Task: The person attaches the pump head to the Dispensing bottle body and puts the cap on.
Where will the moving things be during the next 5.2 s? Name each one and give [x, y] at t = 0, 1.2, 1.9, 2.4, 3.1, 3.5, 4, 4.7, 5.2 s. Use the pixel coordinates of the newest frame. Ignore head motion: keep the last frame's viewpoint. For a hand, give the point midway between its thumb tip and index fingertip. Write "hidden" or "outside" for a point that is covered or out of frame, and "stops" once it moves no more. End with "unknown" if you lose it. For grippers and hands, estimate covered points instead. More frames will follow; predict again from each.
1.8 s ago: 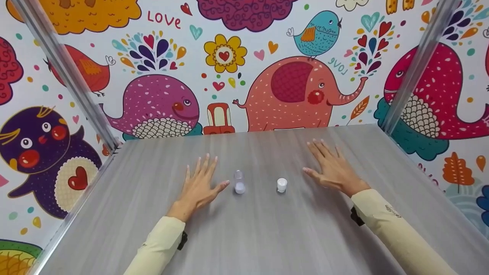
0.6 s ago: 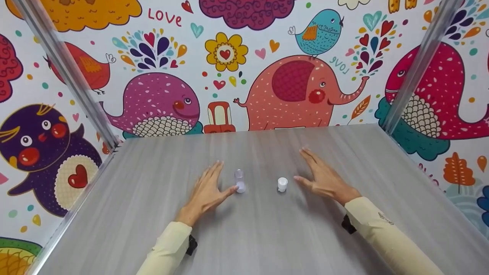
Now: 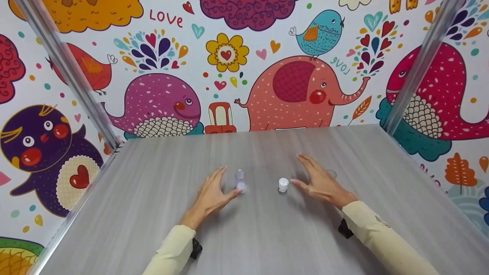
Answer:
left hand: [233, 182] [238, 181] [238, 179] [241, 182] stops
right hand: [293, 172] [285, 180] [283, 180] [282, 184] stops

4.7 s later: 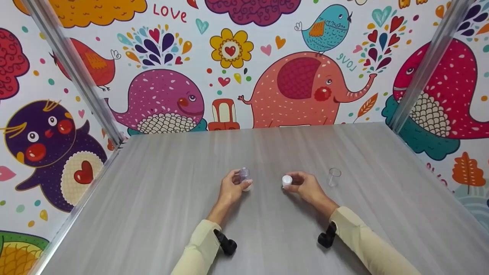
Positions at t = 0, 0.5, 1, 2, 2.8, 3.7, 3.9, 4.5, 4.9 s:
white pump head: [287, 181] [287, 181] [288, 179] [288, 175] [285, 171] [283, 170] [282, 168] [279, 167] [278, 166]
right hand: [286, 186] [286, 185] [286, 184] [287, 180] [284, 176] [282, 174] [280, 172] [275, 171] [276, 171]

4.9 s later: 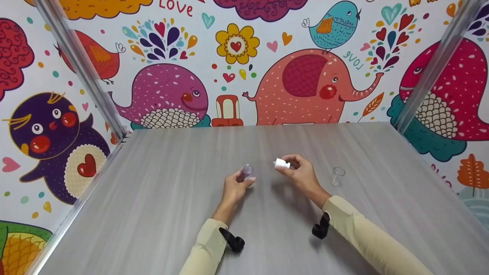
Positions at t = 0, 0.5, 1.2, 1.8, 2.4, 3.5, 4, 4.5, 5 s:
white pump head: [282, 163] [278, 161] [274, 161] [269, 158] [269, 155] [262, 154] [259, 153] [254, 155] [252, 156]
right hand: [279, 168] [275, 166] [271, 165] [267, 162] [266, 158] [261, 158] [257, 157] [253, 159] [251, 161]

